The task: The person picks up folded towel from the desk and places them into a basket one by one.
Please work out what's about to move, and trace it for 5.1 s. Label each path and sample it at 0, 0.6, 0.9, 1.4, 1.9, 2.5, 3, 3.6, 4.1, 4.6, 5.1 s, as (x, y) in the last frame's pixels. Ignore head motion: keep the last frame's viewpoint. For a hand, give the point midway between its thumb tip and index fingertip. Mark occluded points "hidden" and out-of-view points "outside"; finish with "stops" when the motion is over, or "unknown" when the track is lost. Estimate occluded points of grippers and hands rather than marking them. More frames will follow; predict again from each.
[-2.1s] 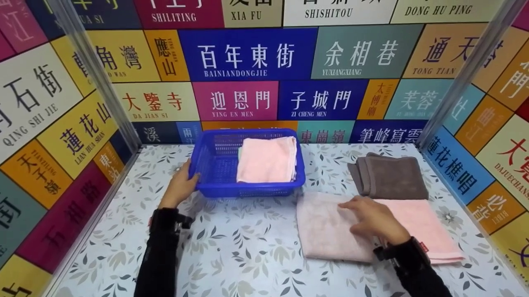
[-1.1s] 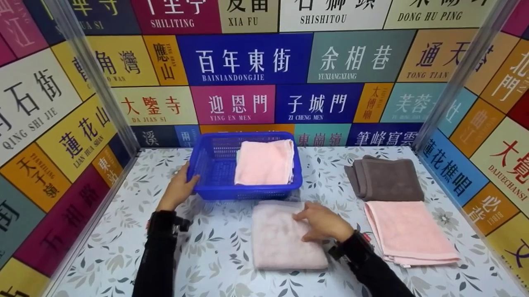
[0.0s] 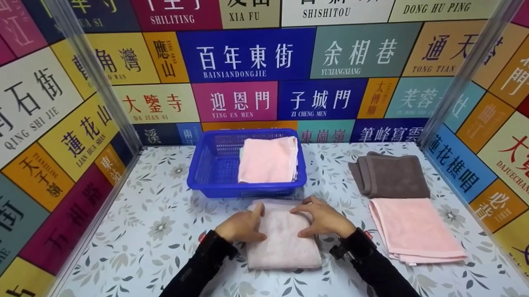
pale pinkish-beige folded towel: (283, 234) (281, 235) (282, 238) (272, 204) (246, 162) (240, 161) (231, 167) (223, 154) (216, 159) (219, 166) (221, 166)
left hand: (270, 223) (268, 234) (269, 236) (257, 200) (231, 161) (225, 154) (220, 153) (209, 146) (214, 164) (216, 171) (217, 171)
right hand: (301, 220) (299, 222) (301, 225) (289, 188) (267, 147) (263, 145) (251, 153) (245, 140) (234, 155) (238, 165) (241, 163)

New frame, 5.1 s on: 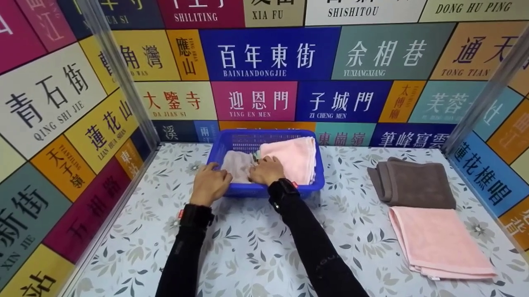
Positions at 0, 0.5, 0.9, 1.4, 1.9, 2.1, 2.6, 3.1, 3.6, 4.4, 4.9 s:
pink folded towel: (439, 242) (439, 242) (439, 242) (439, 242) (439, 242) (436, 242) (428, 242) (376, 238) (329, 238) (322, 241) (321, 240)
left hand: (233, 170) (234, 167) (233, 167) (233, 168) (232, 166) (231, 165) (234, 161) (264, 171) (301, 213) (304, 220) (307, 217)
right hand: (257, 163) (254, 156) (269, 162) (328, 174) unknown

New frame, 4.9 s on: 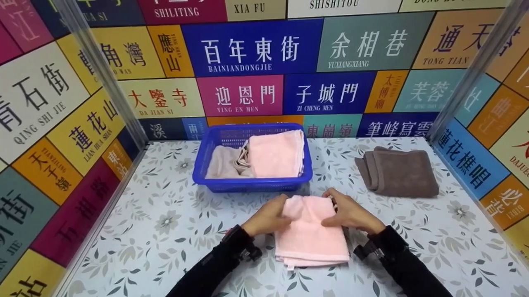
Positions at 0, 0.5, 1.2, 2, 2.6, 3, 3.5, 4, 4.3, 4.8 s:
pink folded towel: (310, 229) (306, 222) (292, 186) (240, 149) (231, 146) (228, 153) stops
left hand: (297, 208) (294, 198) (276, 176) (230, 144) (218, 146) (219, 159) (221, 164) (226, 159) (237, 160) (238, 162)
right hand: (328, 208) (328, 200) (319, 172) (266, 144) (252, 142) (250, 154) (251, 159) (250, 153) (255, 146) (315, 137)

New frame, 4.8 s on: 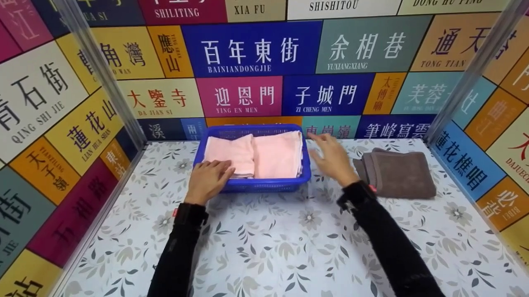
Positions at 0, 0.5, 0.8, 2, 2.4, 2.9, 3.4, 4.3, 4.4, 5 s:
brown folded towel: (397, 173) (396, 173) (394, 173) (339, 186) (343, 212) (317, 218) (313, 221) (320, 218) (322, 215) (295, 174)
left hand: (237, 162) (238, 162) (238, 162) (238, 163) (238, 163) (245, 165) (298, 205) (309, 214) (309, 210) (282, 177)
right hand: (314, 138) (389, 159) (390, 165) (334, 178) (344, 205) (320, 213) (325, 201) (327, 202) (328, 198) (307, 165)

